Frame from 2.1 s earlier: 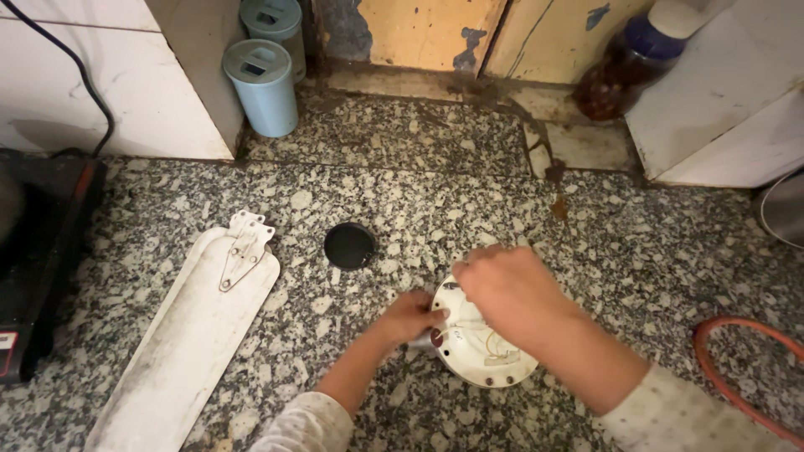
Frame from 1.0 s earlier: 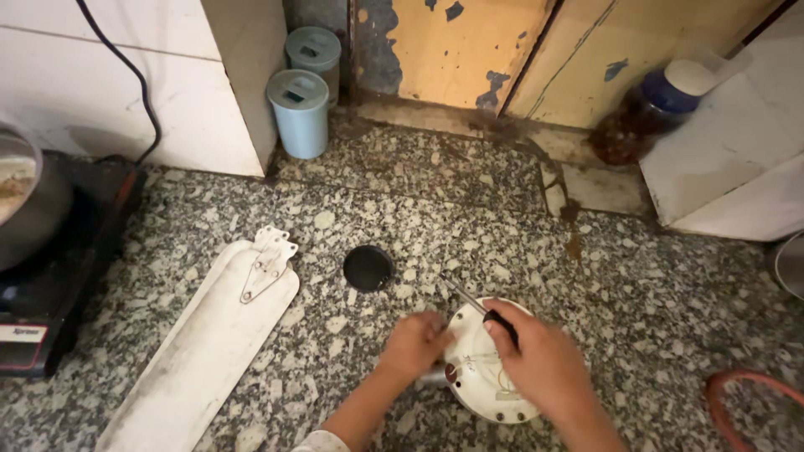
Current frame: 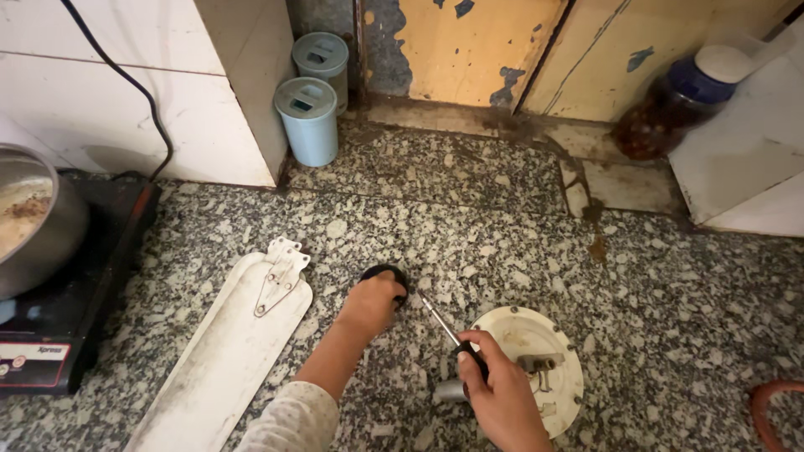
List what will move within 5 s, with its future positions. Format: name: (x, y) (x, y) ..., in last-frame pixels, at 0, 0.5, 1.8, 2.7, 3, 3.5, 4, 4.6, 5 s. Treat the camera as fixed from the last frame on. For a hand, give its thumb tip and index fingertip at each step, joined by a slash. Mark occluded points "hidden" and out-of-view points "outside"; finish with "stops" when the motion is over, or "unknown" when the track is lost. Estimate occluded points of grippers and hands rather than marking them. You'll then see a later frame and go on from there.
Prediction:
black-handled screwdriver: (456, 339) (460, 339) (502, 291) (505, 309) (511, 316) (501, 323) (509, 321) (519, 321) (514, 329)
small metal screw: hidden hidden hidden hidden hidden (435, 300) (471, 331) (479, 334) (477, 340)
left hand: (395, 303)/(405, 295) (397, 302)/(401, 290) (411, 295)/(418, 288) (402, 294)/(404, 286) (399, 297)/(400, 291) (433, 307)/(437, 299) (467, 337)/(471, 330) (474, 341)/(480, 331) (472, 342)/(475, 338)
right hand: (460, 358)/(461, 344) (466, 358)/(470, 345) (477, 310)/(476, 304) (479, 331)/(478, 323) (482, 339)/(482, 332) (474, 344)/(475, 336) (478, 341)/(478, 335) (484, 343)/(486, 334) (485, 352)/(483, 342)

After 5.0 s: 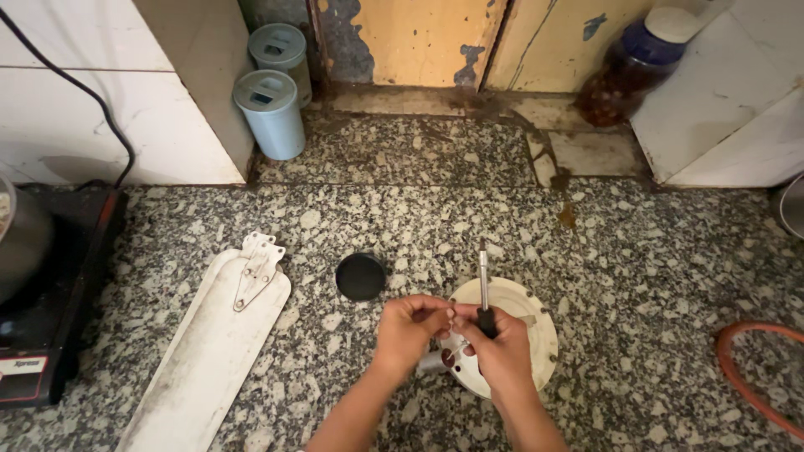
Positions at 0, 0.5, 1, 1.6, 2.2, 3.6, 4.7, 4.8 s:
black-handled screwdriver: (485, 296) (494, 293) (496, 292) (492, 316) (472, 311) (446, 310) (457, 291) (462, 287)
left hand: (446, 313)/(449, 309) (442, 312)/(442, 314) (441, 312)/(440, 313) (442, 309)/(443, 307) (448, 318)/(447, 307) (453, 336)/(451, 299) (463, 320)/(457, 290) (461, 314)/(456, 291)
right hand: (458, 321)/(456, 312) (470, 320)/(467, 313) (476, 311)/(470, 305) (508, 339)/(506, 311) (502, 332)/(480, 306) (446, 296)/(470, 295) (452, 299)/(489, 290) (448, 303)/(477, 281)

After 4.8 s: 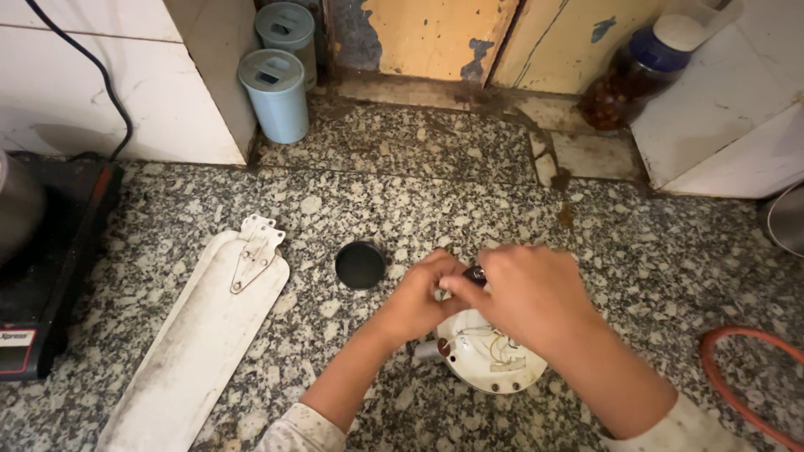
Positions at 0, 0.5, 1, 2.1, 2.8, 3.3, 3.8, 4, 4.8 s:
black-handled screwdriver: (472, 277) (469, 285) (472, 282) (464, 284) (469, 289) (458, 294) stops
left hand: (469, 304)/(465, 281) (467, 302)/(469, 277) (472, 307)/(472, 276) (470, 304)/(469, 273) (464, 312)/(470, 281) (466, 314)/(462, 290) (457, 340)/(441, 311) (463, 342)/(444, 309) (462, 346)/(440, 310)
right hand: (459, 292)/(488, 272) (462, 289)/(457, 265) (460, 289)/(467, 271) (462, 291)/(461, 257) (463, 302)/(472, 274) (481, 305)/(477, 284) (497, 305)/(495, 306) (485, 308)/(490, 304) (500, 299)/(498, 300)

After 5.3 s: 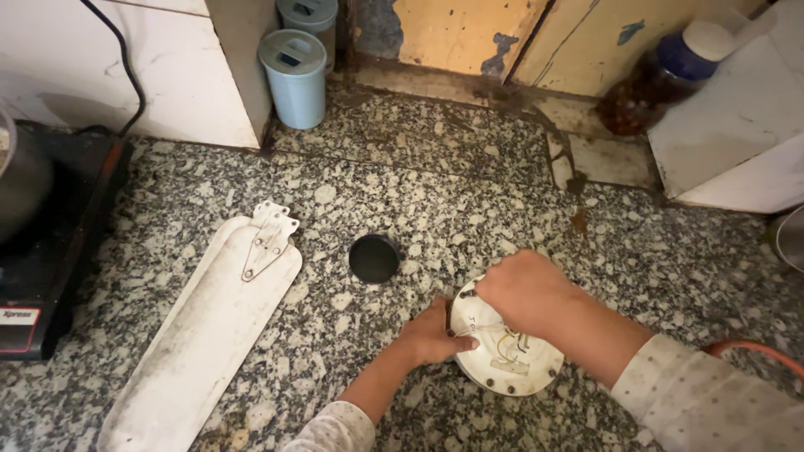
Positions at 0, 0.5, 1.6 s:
black-handled screwdriver: (472, 293) (481, 295) (325, 328)
left hand: (474, 349)/(448, 308) (474, 347)/(447, 305) (335, 314)/(327, 311)
right hand: (511, 305)/(506, 304) (498, 305)/(492, 304) (366, 378)/(376, 320)

